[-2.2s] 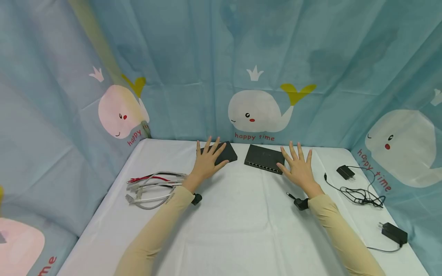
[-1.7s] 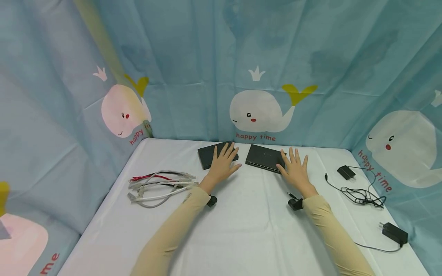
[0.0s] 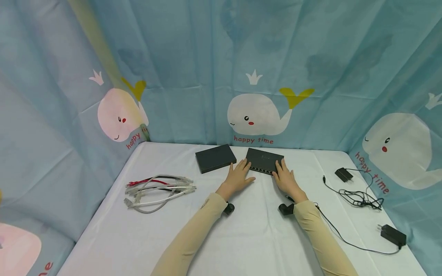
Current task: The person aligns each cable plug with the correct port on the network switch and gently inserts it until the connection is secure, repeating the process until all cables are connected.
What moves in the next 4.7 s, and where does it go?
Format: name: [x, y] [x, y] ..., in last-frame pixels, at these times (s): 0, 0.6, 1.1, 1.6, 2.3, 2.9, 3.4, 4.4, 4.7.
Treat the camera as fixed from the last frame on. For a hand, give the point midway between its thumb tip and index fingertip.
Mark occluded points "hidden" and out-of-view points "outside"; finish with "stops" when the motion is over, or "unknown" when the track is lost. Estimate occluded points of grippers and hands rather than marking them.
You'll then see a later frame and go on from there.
black network switch with ports: [264, 161] [263, 163] [261, 166] [259, 168] [257, 170] [256, 173] [253, 176] [246, 176] [244, 176]
left hand: [249, 171] [248, 174] [245, 177] [244, 179] [243, 179] [240, 182] [237, 183] [229, 184] [227, 185]
right hand: [272, 168] [271, 170] [269, 172] [267, 175] [264, 178] [265, 179] unknown

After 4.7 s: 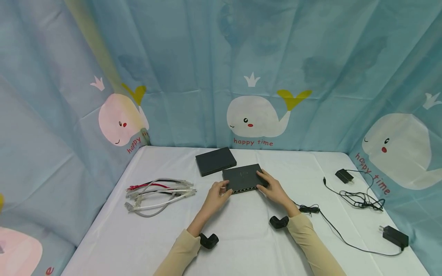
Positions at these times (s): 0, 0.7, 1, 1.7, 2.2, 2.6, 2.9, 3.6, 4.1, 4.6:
left hand: [227, 187] [240, 184] stops
right hand: [254, 180] [256, 179] [258, 177] [277, 173] [296, 171] [305, 174] [314, 177] [325, 183] [324, 186] [319, 179]

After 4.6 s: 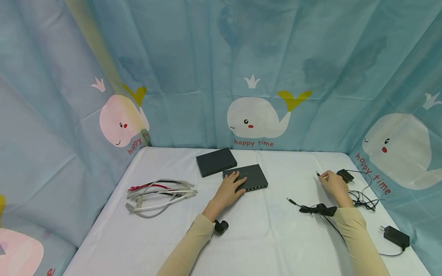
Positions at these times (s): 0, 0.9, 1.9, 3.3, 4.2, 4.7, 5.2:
black power adapter with cord: [359, 198] [341, 193] [324, 195] [314, 197] stops
right hand: [320, 179] [303, 174] [280, 183] [266, 197] stops

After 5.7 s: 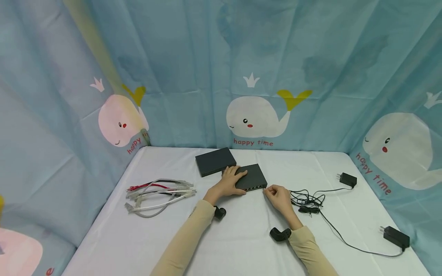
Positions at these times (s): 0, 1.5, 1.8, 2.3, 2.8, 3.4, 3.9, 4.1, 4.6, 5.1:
right hand: [262, 193] [264, 187] [268, 181] [257, 177] [256, 178] [258, 180] stops

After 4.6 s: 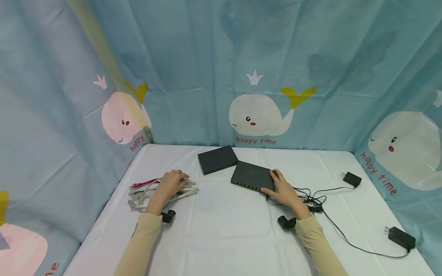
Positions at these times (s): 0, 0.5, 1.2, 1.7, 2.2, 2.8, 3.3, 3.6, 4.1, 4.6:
gray ethernet cable: [159, 179] [157, 181] [154, 176] [150, 171] [153, 192] [191, 195] [211, 207] [218, 210] [223, 216] [229, 218]
left hand: [183, 182] [183, 182] [185, 175] [184, 167] [197, 176] [216, 187] [232, 195] [239, 195] [244, 196] [250, 199]

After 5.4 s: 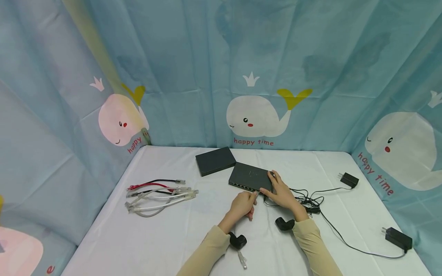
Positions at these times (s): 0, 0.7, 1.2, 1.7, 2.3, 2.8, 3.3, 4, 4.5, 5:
gray ethernet cable: [234, 228] [239, 227] [242, 228] [245, 227] [245, 226] [246, 227] [254, 230] [254, 229] [251, 228] [245, 226]

